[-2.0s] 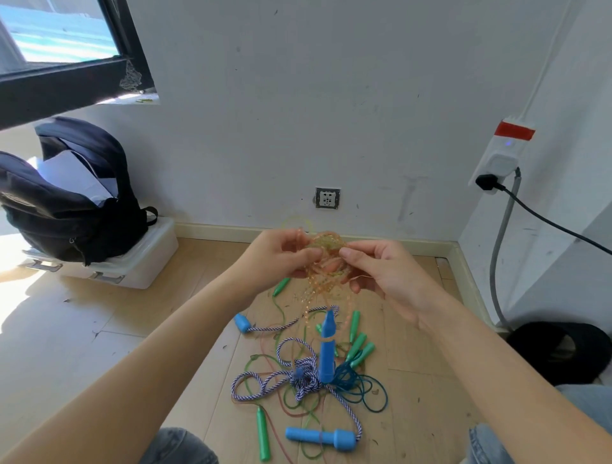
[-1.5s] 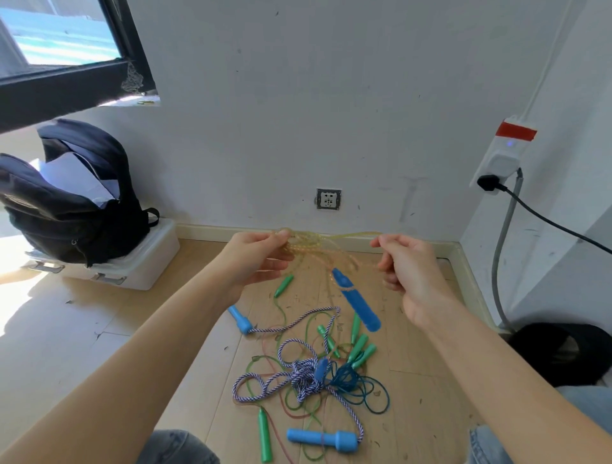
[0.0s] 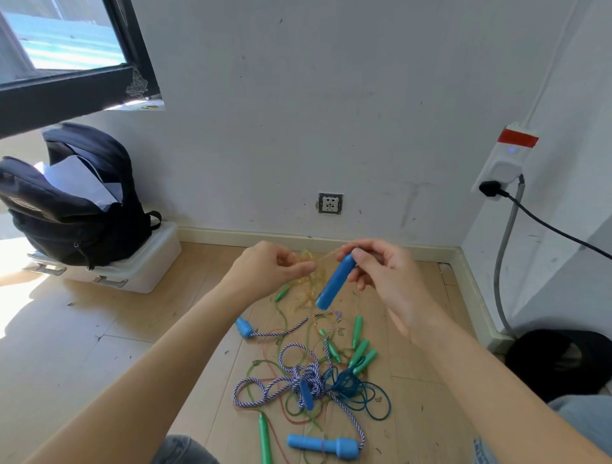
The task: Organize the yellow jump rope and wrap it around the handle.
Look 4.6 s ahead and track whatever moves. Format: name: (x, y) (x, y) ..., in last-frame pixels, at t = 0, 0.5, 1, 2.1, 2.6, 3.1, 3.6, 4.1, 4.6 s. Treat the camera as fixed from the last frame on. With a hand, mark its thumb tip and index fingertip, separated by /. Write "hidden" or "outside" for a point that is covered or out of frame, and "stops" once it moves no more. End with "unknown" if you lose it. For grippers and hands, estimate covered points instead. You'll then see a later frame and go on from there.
yellow jump rope with blue handles: (314, 276) (317, 290) (329, 272) (324, 276) (355, 293) (320, 281) (338, 335) (318, 301) (313, 313)
left hand: (317, 262)/(298, 275) (312, 273)/(300, 283) (292, 249)/(292, 263) (319, 246)/(329, 261) (287, 309)/(302, 281) (281, 248)/(285, 260) (348, 312)/(365, 290) (307, 250)/(304, 261) (311, 303)/(302, 306)
right hand: (356, 253)/(341, 253) (355, 255)/(346, 240) (367, 256)/(365, 257) (366, 246)/(366, 254) (376, 237)/(367, 257) (397, 232)/(386, 246) (353, 248)/(342, 258) (389, 233)/(382, 236) (365, 251)/(351, 225)

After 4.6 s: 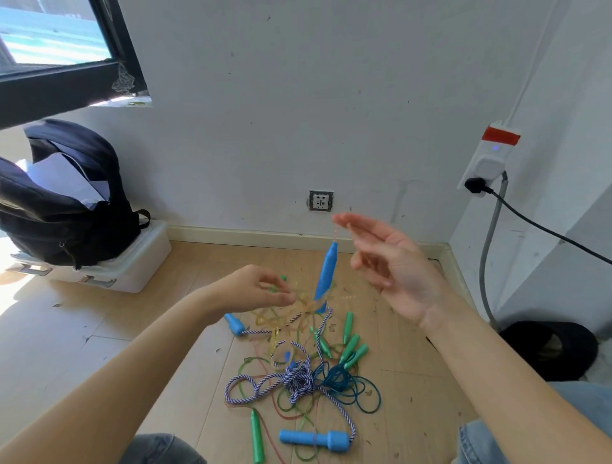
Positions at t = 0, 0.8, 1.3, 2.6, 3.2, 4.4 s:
yellow jump rope with blue handles: (301, 308) (302, 303) (327, 304) (311, 306) (274, 319) (316, 279)
left hand: (300, 298)/(291, 301) (298, 239)/(304, 251) (289, 260)/(284, 248) (297, 250)/(297, 262) (294, 247)/(296, 246) (313, 271)/(314, 280)
right hand: (351, 246)/(338, 221) (330, 306)/(305, 290) (330, 275)/(326, 270) (326, 266)/(333, 281) (344, 268)/(340, 264) (314, 318)/(313, 268)

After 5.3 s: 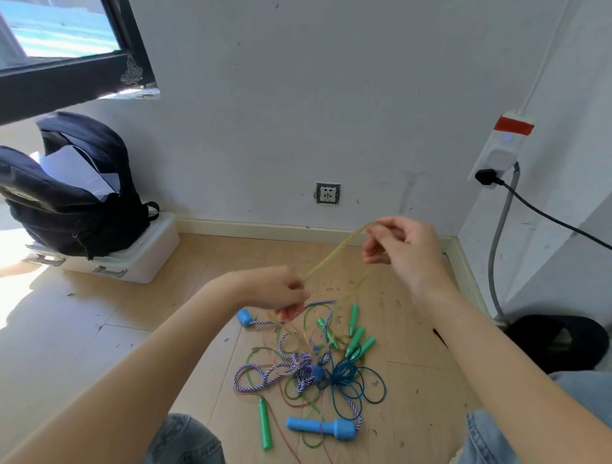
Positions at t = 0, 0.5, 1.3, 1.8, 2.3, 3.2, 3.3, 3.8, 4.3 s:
yellow jump rope with blue handles: (320, 268) (297, 303) (283, 319) (308, 290) (324, 271) (325, 349) (323, 350) (345, 310) (298, 233)
left hand: (315, 288)/(301, 311) (316, 280)/(304, 294) (318, 274)/(307, 293) (313, 314)/(307, 301) (320, 284)/(325, 290) (319, 358)/(317, 361) (319, 360)/(316, 366) (336, 332)/(359, 342) (300, 242)/(305, 246)
right hand: (372, 227)/(362, 231) (339, 252)/(333, 268) (339, 295)/(330, 257) (343, 297)/(339, 285) (356, 253)/(353, 258) (345, 333)/(335, 334) (339, 341)/(336, 338) (341, 273)/(359, 277) (341, 254)/(330, 273)

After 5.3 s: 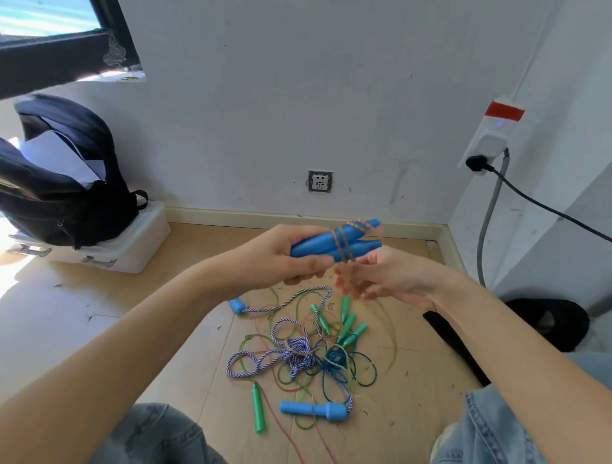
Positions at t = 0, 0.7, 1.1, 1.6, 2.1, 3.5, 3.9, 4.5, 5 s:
yellow jump rope with blue handles: (337, 243) (293, 289) (356, 247) (284, 205) (334, 322) (312, 252) (365, 251) (354, 304) (297, 242)
left hand: (332, 259)/(345, 252) (287, 291)/(294, 282) (350, 261)/(344, 246) (285, 214)/(287, 210) (320, 322)/(320, 313) (303, 260)/(290, 258) (347, 269)/(365, 271) (335, 304)/(338, 309) (286, 250)/(285, 255)
right hand: (326, 272)/(330, 285) (341, 231)/(359, 253) (369, 252)/(382, 262) (326, 255)/(346, 277) (373, 212)/(383, 237) (319, 278)/(342, 297) (345, 243)/(370, 269) (339, 234)/(364, 255) (340, 231)/(358, 255)

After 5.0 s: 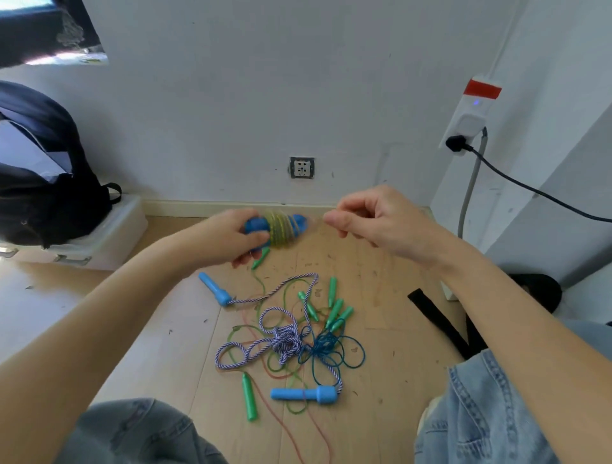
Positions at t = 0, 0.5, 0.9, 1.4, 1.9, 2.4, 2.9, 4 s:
yellow jump rope with blue handles: (277, 228) (281, 191) (318, 253) (315, 236) (280, 207) (306, 237) (297, 238) (303, 262)
left hand: (267, 236)/(266, 241) (274, 204)/(283, 206) (298, 265)/(309, 269) (344, 257)/(326, 235) (280, 190)/(298, 195) (317, 223)/(321, 220) (305, 211)/(307, 209) (313, 232)/(317, 233)
right hand: (321, 213)/(340, 238) (321, 214)/(338, 240) (321, 223)/(341, 230) (324, 201)/(330, 229) (323, 205)/(337, 209) (325, 200)/(330, 196) (333, 196)/(316, 187) (315, 226)/(312, 226)

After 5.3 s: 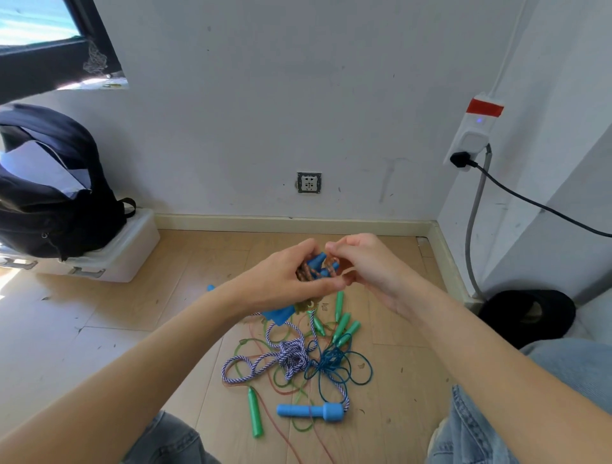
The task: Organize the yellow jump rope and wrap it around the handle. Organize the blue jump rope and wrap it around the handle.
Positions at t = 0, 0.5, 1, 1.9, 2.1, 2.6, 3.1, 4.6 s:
yellow jump rope with blue handles: (308, 277) (302, 262) (295, 278) (330, 301) (323, 309) (362, 288) (365, 282) hidden
blue jump rope with green handles: (332, 358) (332, 358) (332, 358) (332, 358) (332, 358) (337, 349) (334, 296) (305, 262)
left hand: (344, 281)/(324, 271) (337, 256)/(323, 254) (317, 239)/(314, 258) (341, 275)/(339, 288) (337, 296)/(332, 302) (334, 365)/(327, 348) (324, 279)/(329, 289) (302, 246)/(316, 254)
right hand: (323, 246)/(323, 258) (323, 228)/(327, 232) (333, 206)/(340, 218) (363, 250)/(363, 256) (361, 271)/(361, 275) (381, 306)/(375, 301) (333, 282)/(327, 287) (300, 281)/(308, 232)

